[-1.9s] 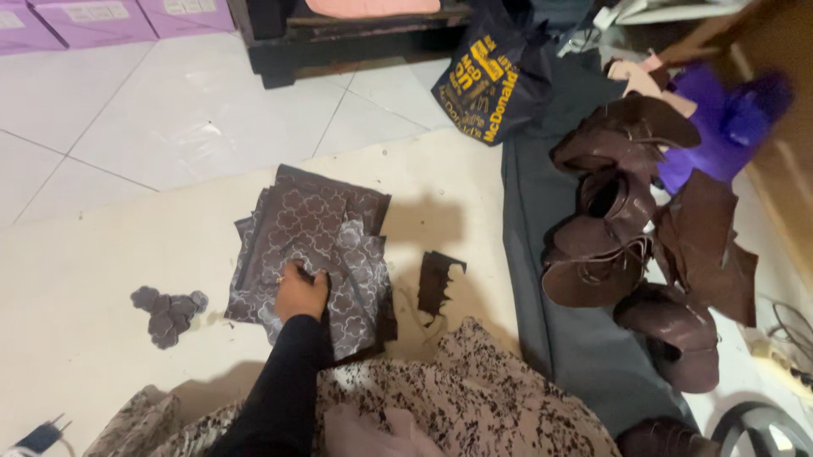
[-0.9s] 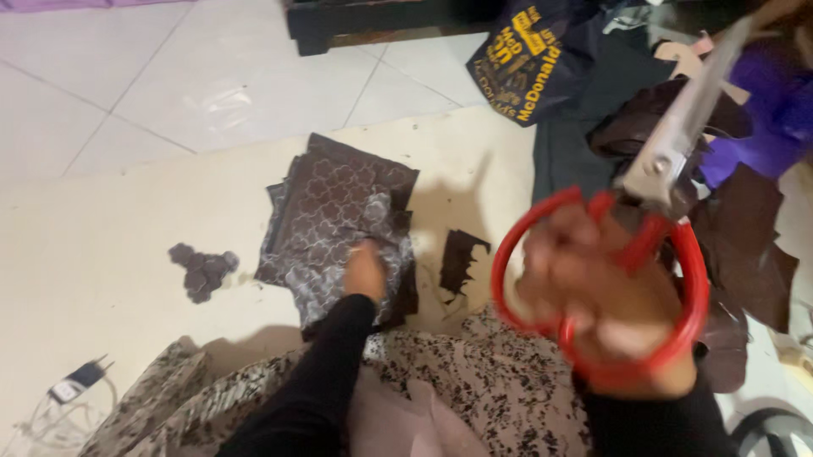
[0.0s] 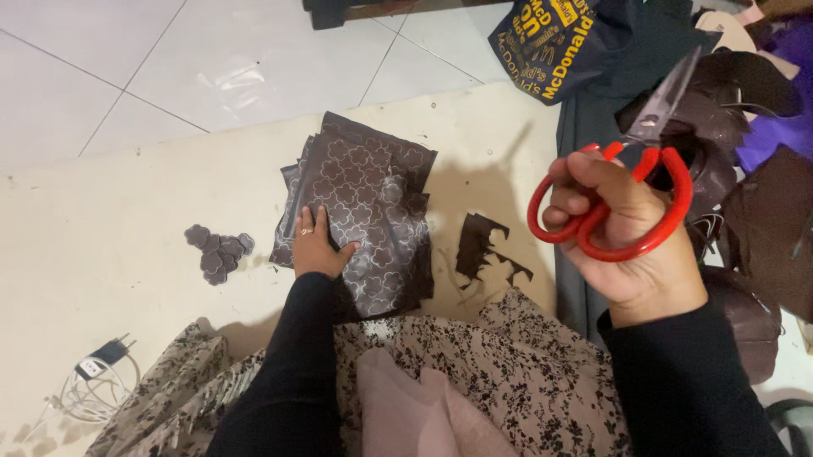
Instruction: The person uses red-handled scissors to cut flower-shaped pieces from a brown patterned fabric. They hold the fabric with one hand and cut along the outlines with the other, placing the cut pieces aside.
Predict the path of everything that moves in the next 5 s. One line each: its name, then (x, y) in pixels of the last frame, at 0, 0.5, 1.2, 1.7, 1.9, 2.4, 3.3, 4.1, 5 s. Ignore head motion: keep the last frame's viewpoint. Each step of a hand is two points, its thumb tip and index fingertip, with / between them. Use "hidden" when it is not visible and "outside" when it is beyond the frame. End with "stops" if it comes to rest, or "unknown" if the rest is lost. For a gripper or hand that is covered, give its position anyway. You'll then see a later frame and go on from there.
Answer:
red-handled scissors: (631, 159) (598, 158) (608, 157) (590, 156) (591, 154) (576, 159) (566, 128) (636, 133) (672, 141)
brown fabric sheet with flower outlines: (346, 193) (351, 190) (349, 177) (353, 188) (354, 187) (355, 186) (430, 118) (494, 156) (551, 157)
stack of brown flower-patterned sheets: (368, 248) (368, 248) (368, 248) (368, 248) (368, 248) (368, 248) (368, 248) (368, 248) (369, 218)
left hand: (361, 238)/(319, 197) (378, 249)/(383, 227) (336, 221)/(307, 213) (323, 212)/(314, 218) (344, 222)/(319, 211) (342, 209)/(325, 218) (342, 158)/(394, 127) (401, 360)/(388, 347) (309, 209)/(297, 191)
right hand: (582, 162)/(587, 165) (549, 162)/(552, 169) (557, 164)/(549, 173) (541, 158)/(526, 177) (540, 166)/(531, 183) (521, 171)/(507, 187) (517, 125)/(485, 117) (564, 150)/(556, 146) (598, 145)/(604, 141)

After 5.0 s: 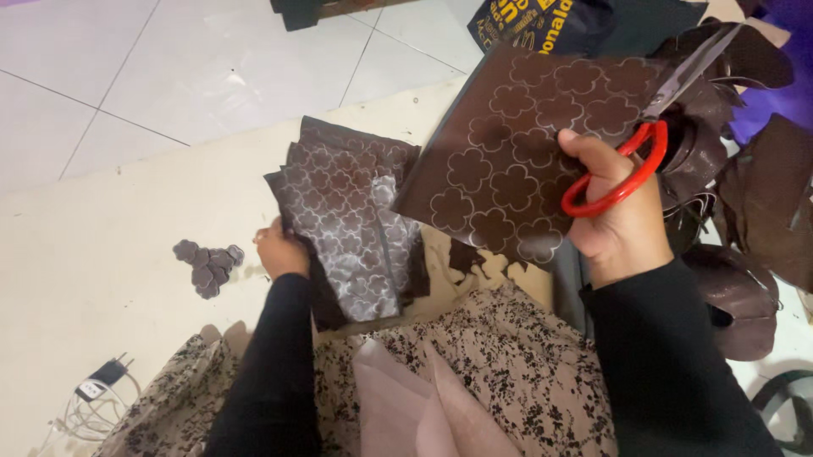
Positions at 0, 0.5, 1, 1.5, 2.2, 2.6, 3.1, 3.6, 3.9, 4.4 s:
red-handled scissors: (645, 129) (643, 121) (626, 114) (727, 136) outside outside outside outside outside (796, 144)
brown fabric sheet with flower outlines: (527, 150) (515, 147) (507, 145) (590, 124) (636, 141) (739, 161) (704, 170) (667, 168) (674, 167) (626, 133)
stack of brown flower-patterned sheets: (346, 226) (356, 236) (372, 256) (376, 247) (359, 224) (366, 234) stops
wide notched brown fabric scrap: (464, 256) (464, 256) (464, 256) (464, 256) (464, 256) (472, 230) hidden hidden hidden hidden
left hand: (290, 217)/(277, 199) (305, 233)/(282, 222) (327, 232)/(295, 204) (103, 385)/(54, 393) (437, 233)/(425, 222) (478, 253)/(448, 237) (460, 241)/(452, 228) (485, 280)/(477, 278) (485, 261)/(463, 241) (482, 149)/(495, 149)
right hand: (571, 138)/(577, 134) (554, 153)/(553, 133) (552, 128)/(556, 131) (651, 107)/(657, 122) (714, 136)/(722, 146) (781, 227)/outside (768, 212)/(786, 164) (762, 167)/(749, 180) (762, 162)/(762, 157) (697, 166)/(723, 76)

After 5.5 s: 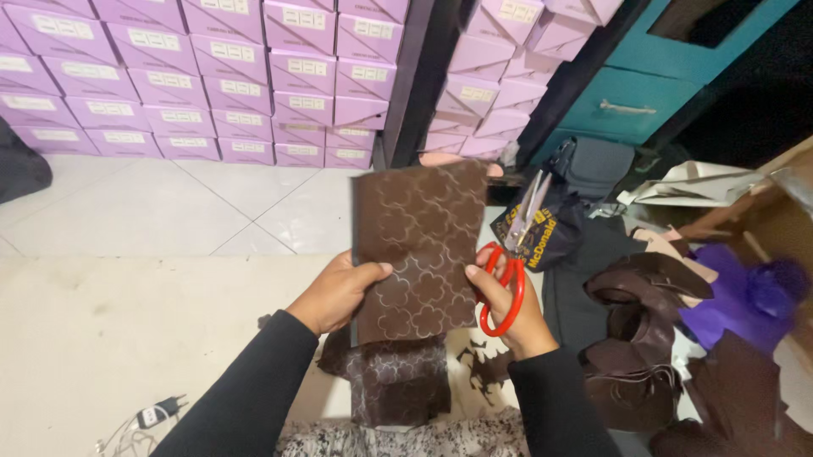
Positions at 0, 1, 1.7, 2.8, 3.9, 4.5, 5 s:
red-handled scissors: (511, 256) (520, 270) (530, 268) (511, 269) (531, 269) (435, 317) (444, 305)
brown fabric sheet with flower outlines: (417, 251) (432, 276) (452, 278) (418, 298) (415, 237) (353, 200) (373, 207)
left hand: (384, 269)/(396, 261) (400, 286)/(409, 282) (403, 290)/(421, 277) (383, 252)/(371, 241) (412, 274)/(433, 271) (372, 236)/(386, 229) (394, 243)/(417, 239)
right hand: (471, 271)/(477, 264) (486, 278)/(490, 272) (488, 273)/(507, 274) (479, 283)/(492, 284) (494, 257)/(496, 265) (408, 334)/(407, 328) (421, 332)/(420, 313)

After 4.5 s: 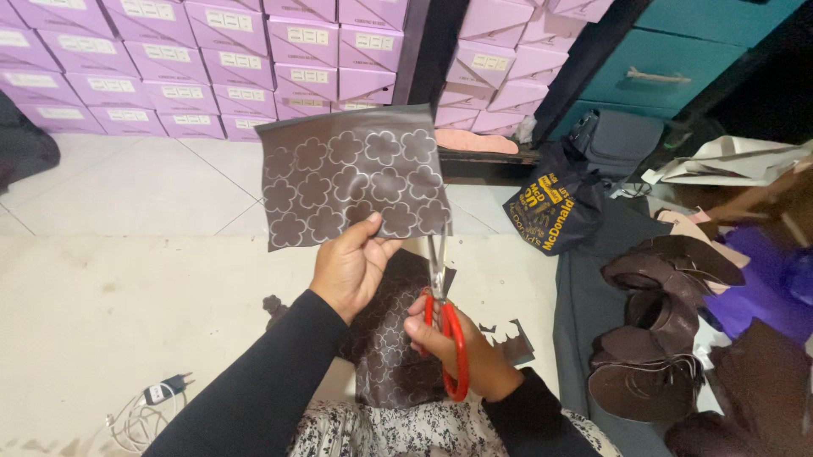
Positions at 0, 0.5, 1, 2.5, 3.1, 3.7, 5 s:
red-handled scissors: (441, 305) (451, 291) (446, 295) (443, 292) (443, 291) (443, 291) (453, 291)
brown fabric sheet with flower outlines: (353, 178) (373, 185) (358, 183) (356, 185) (359, 184) (360, 185) (378, 186)
left hand: (373, 217)/(389, 209) (396, 224)/(422, 220) (389, 223)/(414, 218) (387, 225)/(411, 220) (388, 223)/(414, 214) (388, 222)/(418, 217) (404, 236)/(428, 245)
right hand: (411, 322)/(411, 315) (425, 320)/(425, 300) (419, 325)/(421, 298) (425, 308)/(421, 309) (425, 307)/(420, 309) (425, 304)/(419, 310) (435, 307)/(427, 308)

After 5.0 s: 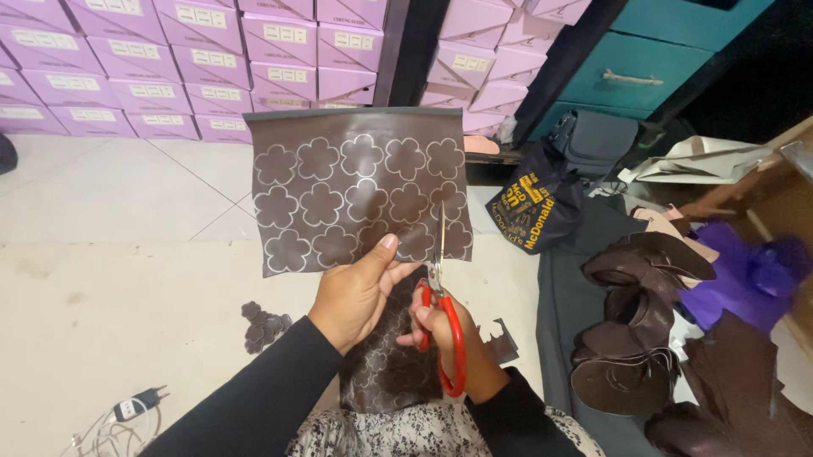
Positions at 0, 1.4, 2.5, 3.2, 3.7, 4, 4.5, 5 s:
brown fabric sheet with flower outlines: (361, 188) (357, 190) (368, 191) (369, 196) (368, 179) (379, 186) (378, 192) (386, 191)
left hand: (388, 238)/(412, 246) (382, 239)/(398, 243) (394, 254)/(403, 256) (392, 251)/(402, 253) (371, 231)/(388, 232) (396, 252)/(410, 258) (396, 249)/(408, 273) (400, 253)/(407, 276)
right hand: (420, 309)/(413, 310) (426, 313)/(423, 317) (430, 314)/(428, 319) (429, 318)/(430, 324) (426, 324)/(429, 325) (428, 315)/(421, 308) (435, 313)/(431, 315) (434, 312)/(424, 308)

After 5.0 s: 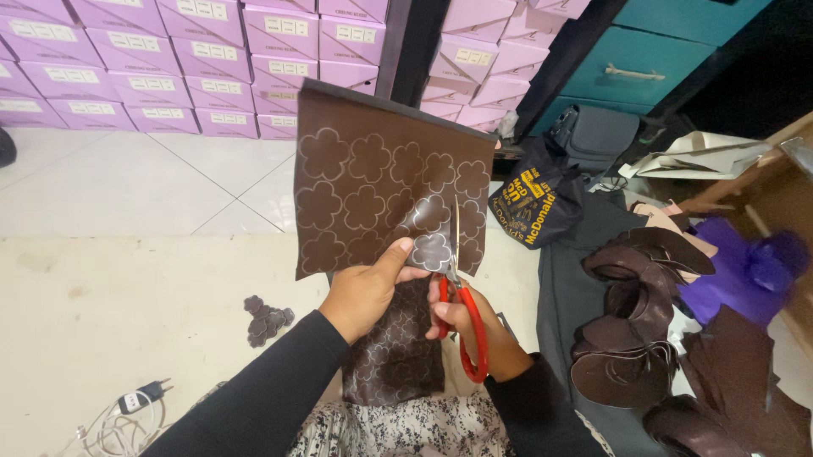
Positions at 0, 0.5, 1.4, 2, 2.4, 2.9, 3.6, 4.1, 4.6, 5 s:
brown fabric sheet with flower outlines: (391, 184) (385, 183) (373, 188) (378, 190) (379, 194) (381, 194) (392, 199) (386, 200) (399, 201) (394, 199)
left hand: (406, 246)/(411, 269) (401, 242)/(412, 259) (399, 242)/(416, 245) (406, 244)/(425, 250) (408, 244)/(426, 254) (408, 246)/(427, 254) (408, 250)/(429, 260) (406, 252)/(425, 258) (410, 254)/(429, 269) (406, 254)/(425, 269)
right hand: (440, 304)/(429, 301) (440, 307)/(425, 305) (437, 302)/(436, 308) (440, 297)/(441, 304) (436, 296)/(438, 302) (437, 293)/(436, 299) (443, 293)/(438, 302) (441, 293)/(437, 303) (447, 289)/(440, 305) (441, 289)/(445, 305)

